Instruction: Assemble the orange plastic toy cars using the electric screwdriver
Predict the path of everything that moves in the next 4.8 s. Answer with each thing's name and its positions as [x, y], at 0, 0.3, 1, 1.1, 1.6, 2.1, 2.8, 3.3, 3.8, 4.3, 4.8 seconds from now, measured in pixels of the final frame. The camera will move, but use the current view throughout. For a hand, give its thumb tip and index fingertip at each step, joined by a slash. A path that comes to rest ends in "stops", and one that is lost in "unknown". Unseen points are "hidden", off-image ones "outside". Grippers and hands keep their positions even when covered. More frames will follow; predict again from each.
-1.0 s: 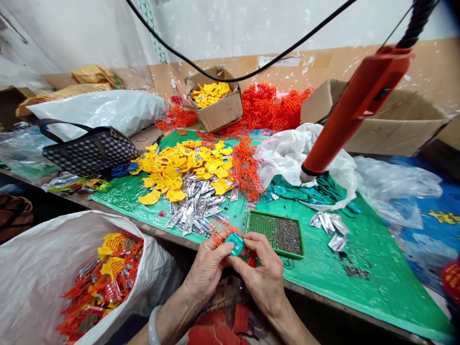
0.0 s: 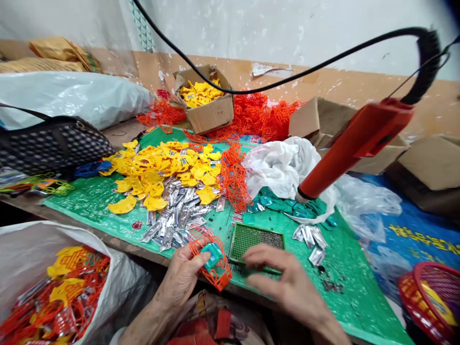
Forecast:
orange toy car frame with teal part: [211, 258] [221, 264] [219, 265] [220, 266] [224, 271] [224, 273] [225, 268] [223, 270] [222, 269] [222, 271] [220, 273]
orange-red electric screwdriver: [351, 147] [350, 146] [290, 186] [295, 186] [293, 189] [290, 190] [314, 210] [298, 240] [295, 243] [301, 257] [315, 262]
left hand: [216, 251]/[218, 242] [226, 260]/[230, 252] [224, 260]/[228, 253] [225, 260]/[229, 254] [228, 262]/[232, 257] [227, 263]/[231, 256] [229, 263]/[231, 248] [229, 265]/[230, 249] [229, 265]/[229, 252] [231, 269]/[231, 256] [229, 275]/[232, 261]
right hand: [250, 267]/[249, 256] [336, 170]/[348, 147] [255, 194]/[266, 179] [258, 194]/[270, 177] [259, 196]/[275, 174] [259, 197]/[272, 178] [271, 218]/[284, 179] [266, 244]/[279, 196] [262, 250]/[277, 201] [255, 263]/[270, 218] [270, 265]/[282, 216]

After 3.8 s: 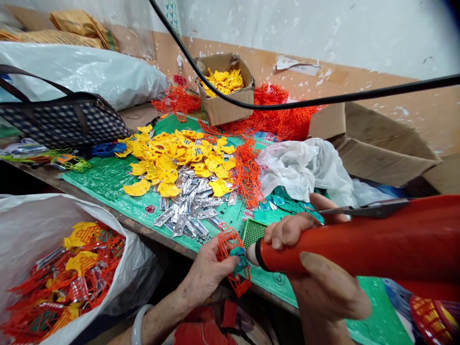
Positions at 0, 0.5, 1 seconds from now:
orange-red electric screwdriver: [363, 245] [377, 259] [389, 263]
left hand: [243, 258]/[243, 245] [246, 262]/[245, 250] [243, 267]/[246, 254]
right hand: [303, 248]/[319, 199] [295, 260]/[314, 216] [313, 264]/[327, 215]

